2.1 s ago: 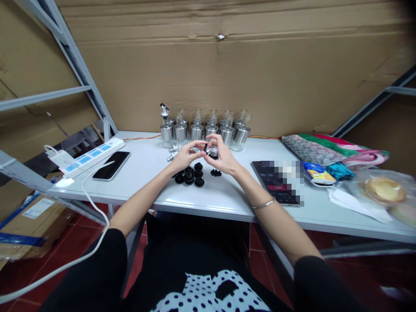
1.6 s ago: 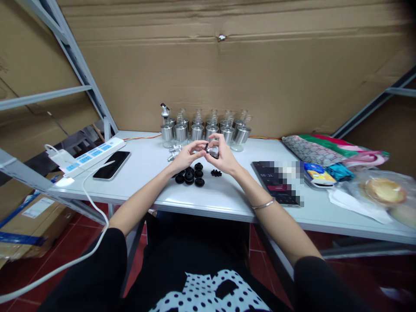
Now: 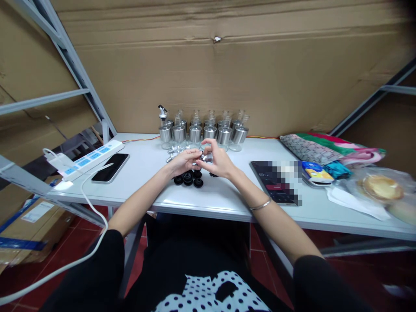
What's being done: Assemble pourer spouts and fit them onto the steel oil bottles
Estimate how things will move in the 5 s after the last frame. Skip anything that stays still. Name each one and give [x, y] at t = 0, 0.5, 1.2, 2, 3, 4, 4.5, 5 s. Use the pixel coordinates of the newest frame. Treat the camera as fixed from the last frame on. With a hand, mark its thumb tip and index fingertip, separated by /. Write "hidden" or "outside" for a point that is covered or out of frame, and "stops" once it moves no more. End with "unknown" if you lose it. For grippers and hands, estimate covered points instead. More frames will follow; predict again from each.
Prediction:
silver pourer spout with black lever and collar: [205, 157] [204, 158] [205, 156] [205, 153] [203, 154] [178, 107] [181, 108] [209, 117]
steel-sleeved glass oil bottle: [179, 135] [179, 135] [179, 135] [179, 135] [179, 135] [176, 133] [173, 138] [199, 152]
left hand: [203, 153]/[198, 157] [204, 154]/[197, 158] [205, 153]/[201, 156] [206, 152]/[205, 160] [201, 144]/[199, 161] [181, 140]/[182, 140] [180, 137]/[174, 131] [208, 164]/[201, 142]
right hand: [197, 162]/[201, 145] [198, 161]/[202, 149] [199, 158]/[203, 151] [200, 156]/[197, 147] [195, 157]/[199, 157] [179, 118]/[175, 111] [180, 115]/[179, 108] [199, 130]/[207, 119]

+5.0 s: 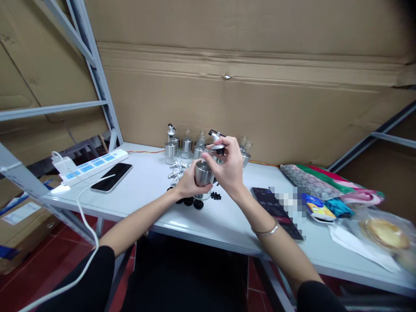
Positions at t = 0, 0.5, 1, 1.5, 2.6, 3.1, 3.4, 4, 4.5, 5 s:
silver pourer spout with black lever and collar: [217, 143] [230, 153] [222, 155] [219, 161] [183, 124] [189, 133] stops
steel-sleeved glass oil bottle: [203, 173] [208, 186] [207, 184] [206, 187] [185, 142] [188, 150] stops
left hand: [211, 186]/[206, 163] [213, 198]/[210, 175] [213, 197]/[208, 175] [213, 198]/[211, 173] [191, 146]/[181, 134] [191, 155]/[183, 143] [189, 156]/[180, 143] [183, 171]/[179, 161] [185, 168]/[186, 163] [189, 171]/[189, 169]
right hand: [207, 154]/[215, 145] [224, 159]/[228, 153] [209, 171]/[218, 159] [210, 168]/[218, 164] [224, 162]/[228, 154] [220, 163]/[224, 155] [218, 162]/[222, 154] [200, 174]/[198, 169] [200, 171]/[198, 170] [196, 171]/[195, 171]

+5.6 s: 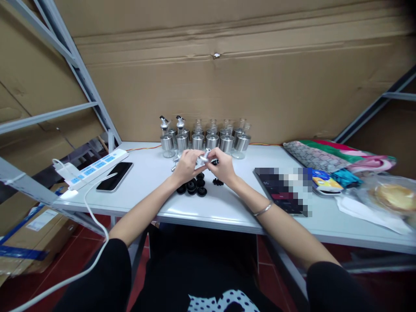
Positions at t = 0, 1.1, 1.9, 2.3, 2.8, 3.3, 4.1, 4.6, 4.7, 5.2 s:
small black spout tip: hidden hidden [216, 177] [211, 171] [209, 166] [207, 164] [208, 158] stops
left hand: [207, 165]/[205, 156] [208, 175]/[199, 170] [207, 176]/[195, 171] [207, 176]/[194, 171] [207, 176]/[194, 172] [206, 173]/[193, 171] [206, 175]/[195, 173] [205, 173]/[197, 171] stops
right hand: [207, 161]/[208, 160] [205, 156]/[210, 162] [215, 178]/[218, 177] [212, 170]/[214, 172] [213, 170]/[211, 170] [207, 167]/[208, 165] [207, 157]/[208, 157] [204, 152]/[202, 159] stops

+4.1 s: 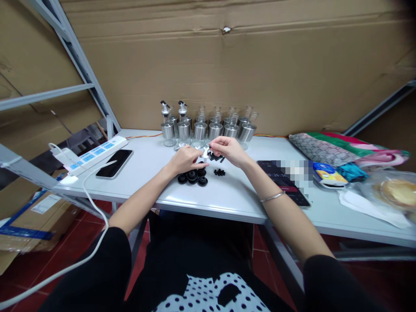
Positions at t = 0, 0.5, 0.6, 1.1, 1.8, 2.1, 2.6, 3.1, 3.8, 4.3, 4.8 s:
silver pourer spout body: [205, 154] [205, 153] [205, 153] [204, 151] [210, 149] [213, 146] [211, 148] [205, 161] [216, 146] [217, 146] [217, 140]
round black spout collar: hidden hidden hidden hidden hidden [202, 165] [199, 162] [196, 159] [206, 145] [206, 146] [208, 148]
left hand: [208, 165]/[197, 162] [206, 163]/[199, 160] [206, 163]/[199, 160] [206, 161]/[199, 160] [206, 158]/[203, 156] [211, 166]/[205, 166] [205, 152]/[201, 159] [202, 144]/[200, 149] [202, 148]/[205, 145] [202, 150]/[206, 147] [205, 152]/[206, 148]
right hand: [210, 146]/[211, 146] [207, 140]/[204, 148] [206, 140]/[204, 149] [206, 140]/[203, 147] [210, 136]/[208, 144] [213, 133]/[211, 142] [211, 135]/[210, 144] [203, 150]/[201, 156] [214, 133]/[213, 140] [214, 133]/[211, 143] [220, 129]/[217, 134]

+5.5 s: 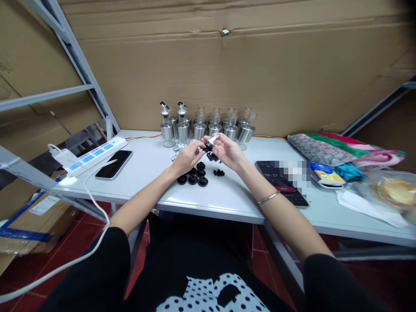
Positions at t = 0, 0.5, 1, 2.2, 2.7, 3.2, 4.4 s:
silver pourer spout body: [212, 141] [212, 141] [211, 141] [204, 141] [204, 141] [204, 141] [202, 143]
left hand: [204, 152]/[205, 149] [204, 152]/[205, 149] [203, 152]/[204, 149] [201, 152]/[204, 141] [201, 151]/[203, 141] [203, 151]/[204, 143] [201, 150]/[202, 145]
right hand: [217, 132]/[215, 136] [217, 132]/[216, 137] [215, 133]/[214, 138] [203, 151]/[207, 139] [202, 154]/[207, 144] [204, 154]/[208, 146] [204, 153]/[204, 146]

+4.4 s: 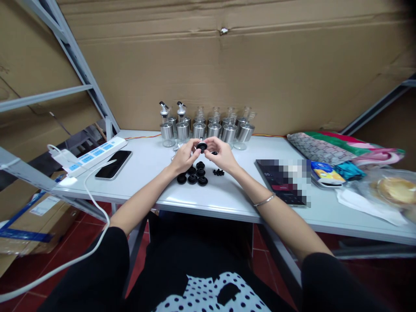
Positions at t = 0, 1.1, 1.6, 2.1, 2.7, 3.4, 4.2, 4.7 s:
silver pourer spout body: [202, 143] [201, 145] [203, 142] [195, 147] [195, 149] [196, 151] stops
black spout lever: hidden hidden hidden hidden hidden [213, 158] [202, 146] [199, 148]
left hand: [200, 150]/[201, 144] [199, 156]/[199, 150] [199, 152]/[199, 145] [197, 153]/[198, 148] [199, 149]/[197, 152] [203, 153]/[200, 153] [204, 152]/[198, 152] [199, 148]/[197, 149]
right hand: [204, 152]/[203, 146] [204, 155]/[203, 148] [205, 153]/[207, 145] [209, 148]/[202, 145] [213, 157]/[210, 160] [214, 160]/[215, 162] [204, 152]/[207, 153] [199, 153]/[206, 152]

